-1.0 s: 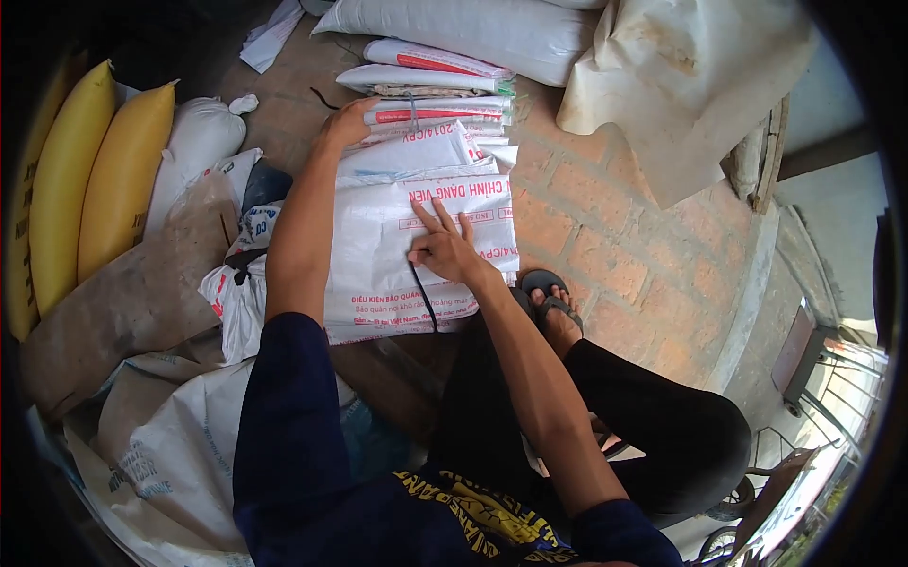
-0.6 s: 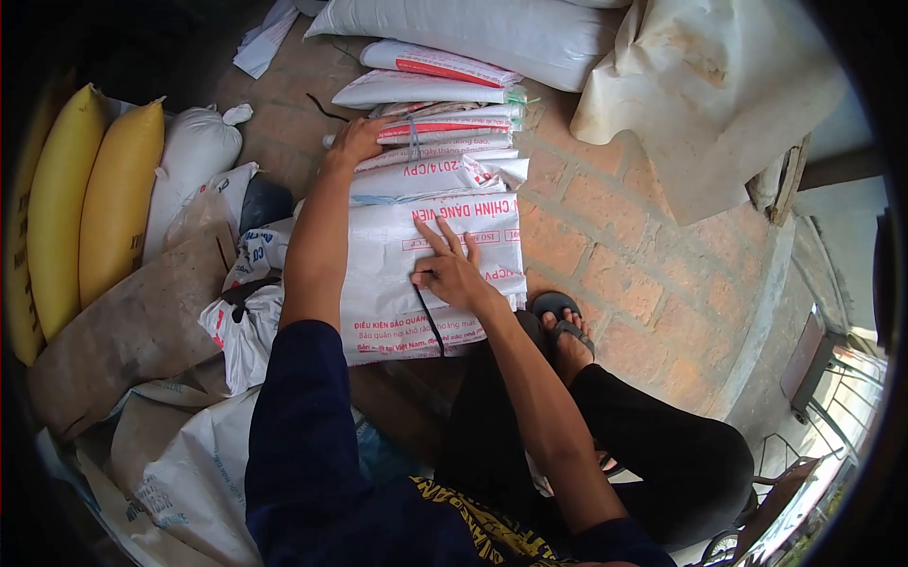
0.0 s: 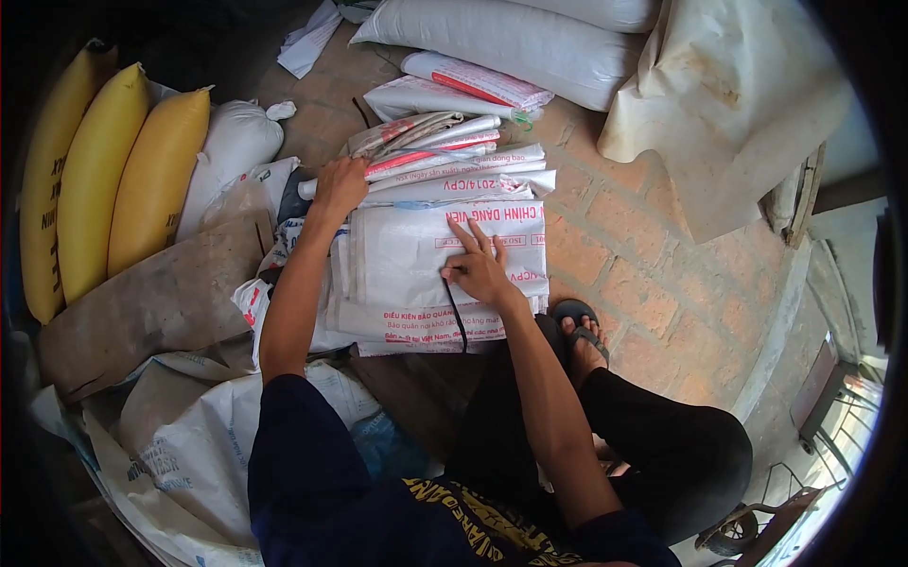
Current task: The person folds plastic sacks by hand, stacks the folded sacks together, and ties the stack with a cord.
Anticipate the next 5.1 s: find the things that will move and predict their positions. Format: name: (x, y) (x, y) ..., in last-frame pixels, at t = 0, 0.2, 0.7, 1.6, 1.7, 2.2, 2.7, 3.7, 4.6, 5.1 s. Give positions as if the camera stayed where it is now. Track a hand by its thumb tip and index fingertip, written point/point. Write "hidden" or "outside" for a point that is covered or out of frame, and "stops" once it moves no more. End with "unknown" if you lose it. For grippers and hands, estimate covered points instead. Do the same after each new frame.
bundle of folded sacks with red stripe: (411, 145) (392, 146) (393, 146) (404, 91) stops
folded white sack with green mark: (433, 99) (433, 99) (433, 99) (479, 79) (480, 65) (388, 126) (409, 238) stops
folded white sack with red text: (477, 79) (477, 79) (477, 79) (542, 94) (548, 91) (439, 68) (393, 157) (409, 190) stops
left hand: (360, 178)/(360, 168) (328, 171)/(329, 161) (344, 189)/(348, 160) (479, 81)/(495, 70) (477, 68)/(492, 55) (352, 132)/(363, 89) (410, 115)/(419, 123) (364, 114)/(348, 119) (337, 115)/(356, 119) (334, 114)/(352, 119)
right hand: (447, 279)/(447, 276) (448, 277)/(448, 276) (447, 275)/(447, 273) (446, 269)/(449, 269) (446, 269)/(448, 268) (445, 268)/(448, 269) (444, 265)/(446, 260) (455, 280)/(450, 260) (448, 275)/(446, 252) (450, 276)/(448, 252)

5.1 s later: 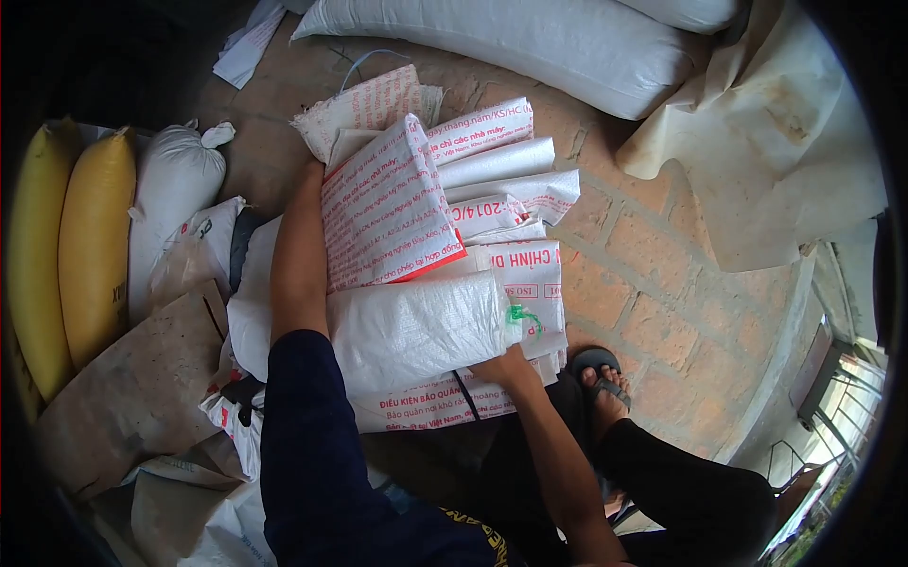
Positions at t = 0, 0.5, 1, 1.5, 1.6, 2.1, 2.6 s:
bundle of folded sacks with red stripe: (362, 113) (362, 113) (362, 113) (421, 144) (426, 162) (421, 285) (454, 435)
black cord: (465, 394) (466, 393) (466, 394) (463, 390) (465, 398) (450, 393) (415, 382)
left hand: (277, 136)/(301, 138) (305, 134)/(327, 138) (352, 104)/(370, 114) (448, 135)/(414, 143) (466, 169)/(432, 170) (458, 255)/(451, 262) (412, 376)/(432, 400)
right hand: (453, 349)/(447, 319) (452, 348)/(448, 320) (445, 341)/(440, 313) (440, 337)/(436, 305) (445, 336)/(441, 301) (504, 468)/(483, 467) (367, 488)/(363, 479)

